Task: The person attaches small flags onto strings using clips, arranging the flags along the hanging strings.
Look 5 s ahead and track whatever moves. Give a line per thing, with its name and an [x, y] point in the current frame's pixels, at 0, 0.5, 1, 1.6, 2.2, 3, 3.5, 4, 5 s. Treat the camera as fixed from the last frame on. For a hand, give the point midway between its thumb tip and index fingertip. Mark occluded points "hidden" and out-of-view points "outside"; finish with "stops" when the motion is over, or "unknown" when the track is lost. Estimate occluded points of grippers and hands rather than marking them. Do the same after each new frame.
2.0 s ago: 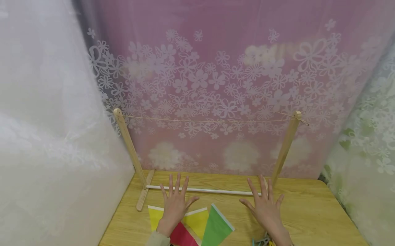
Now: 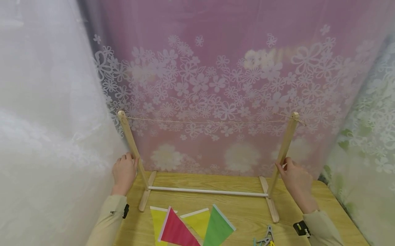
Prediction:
wooden rack with string: [208, 191] [208, 191] [208, 191] [209, 191] [211, 191] [215, 191] [218, 192] [221, 193] [228, 192]
left hand: [140, 158] [140, 156] [140, 156] [140, 157] [142, 158] [146, 157] [150, 159] [154, 158] [161, 159]
right hand: [282, 164] [283, 164] [284, 163] [284, 163] [287, 164] [292, 165] [297, 165] [303, 166] [310, 167]

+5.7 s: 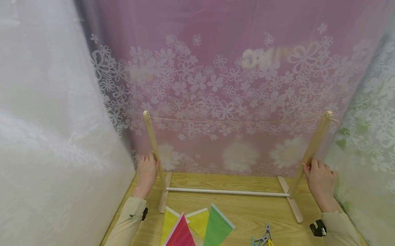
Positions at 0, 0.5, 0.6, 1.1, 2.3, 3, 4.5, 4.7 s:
pink triangular flag: [181, 234] [181, 234] [181, 234] [181, 234] [181, 234] [181, 234] [193, 229] [194, 229]
left hand: [162, 159] [161, 160] [161, 160] [163, 159] [161, 170] [173, 205] [187, 217] [187, 216]
right hand: [310, 166] [312, 169] [312, 169] [310, 165] [289, 172] [269, 191] [253, 230] [254, 232]

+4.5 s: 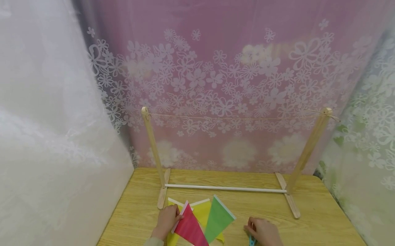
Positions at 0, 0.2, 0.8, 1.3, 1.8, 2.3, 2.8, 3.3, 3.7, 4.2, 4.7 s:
pink triangular flag: [190, 227] [191, 227] [190, 226] [195, 224] [203, 227] [201, 210] [195, 207] [192, 206] [192, 200] [192, 197] [192, 188]
blue clothespin: [252, 240] [252, 241] [252, 242] [251, 243] [252, 245] [252, 244] [252, 242] [246, 230] [245, 223] [245, 217] [243, 199]
left hand: [185, 215] [185, 213] [187, 210] [188, 212] [190, 207] [191, 200] [190, 195] [187, 188] [185, 185] [184, 183] [180, 178]
right hand: [251, 228] [251, 230] [252, 231] [254, 234] [254, 235] [254, 233] [253, 232] [250, 224] [252, 216] [252, 209] [248, 190]

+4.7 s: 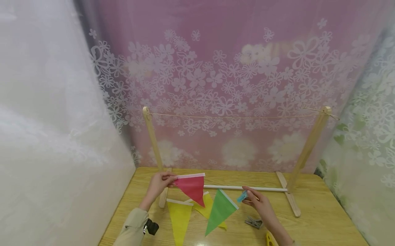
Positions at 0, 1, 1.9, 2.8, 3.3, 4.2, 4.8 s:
pink triangular flag: [193, 187] [183, 167] [179, 154] [179, 144] [177, 142] [178, 141] [177, 138]
blue clothespin: [243, 196] [226, 164] [206, 131] [186, 106] [176, 106] [171, 116] [171, 117]
left hand: [182, 177] [168, 159] [163, 143] [162, 128] [161, 125] [162, 124] [162, 120]
right hand: [248, 187] [232, 157] [215, 125] [192, 97] [182, 99] [175, 108] [174, 109]

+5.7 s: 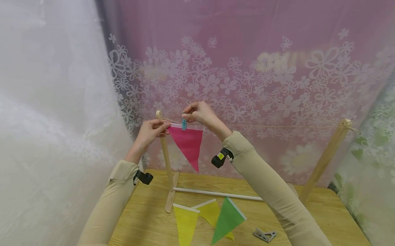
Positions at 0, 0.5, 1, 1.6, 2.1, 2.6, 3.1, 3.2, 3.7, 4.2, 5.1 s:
left hand: [175, 123] [175, 123] [175, 124] [176, 125] [176, 126] [175, 127] [174, 128] [173, 128] [175, 138] [187, 160] [189, 189]
right hand: [187, 115] [187, 115] [185, 114] [187, 114] [188, 114] [188, 116] [193, 111] [195, 109] [218, 107] [242, 136] [260, 179]

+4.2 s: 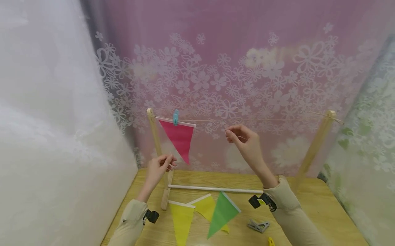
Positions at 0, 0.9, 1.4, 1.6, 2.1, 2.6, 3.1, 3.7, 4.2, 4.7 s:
yellow triangular flag: [181, 219] [181, 219] [181, 219] [181, 219] [182, 218] [184, 219] [185, 218] [186, 216] [188, 215] [193, 211]
gray clothespin: [254, 226] [254, 226] [254, 226] [254, 226] [254, 226] [253, 226] [252, 224] [251, 222] [252, 216] [253, 215]
left hand: [179, 157] [183, 187] [180, 197] [179, 199] [178, 203] [178, 205] [179, 205] [184, 199] [183, 196] [184, 194]
right hand: [232, 132] [252, 174] [254, 198] [253, 207] [255, 221] [256, 225] [255, 226] [254, 224] [254, 214] [255, 208]

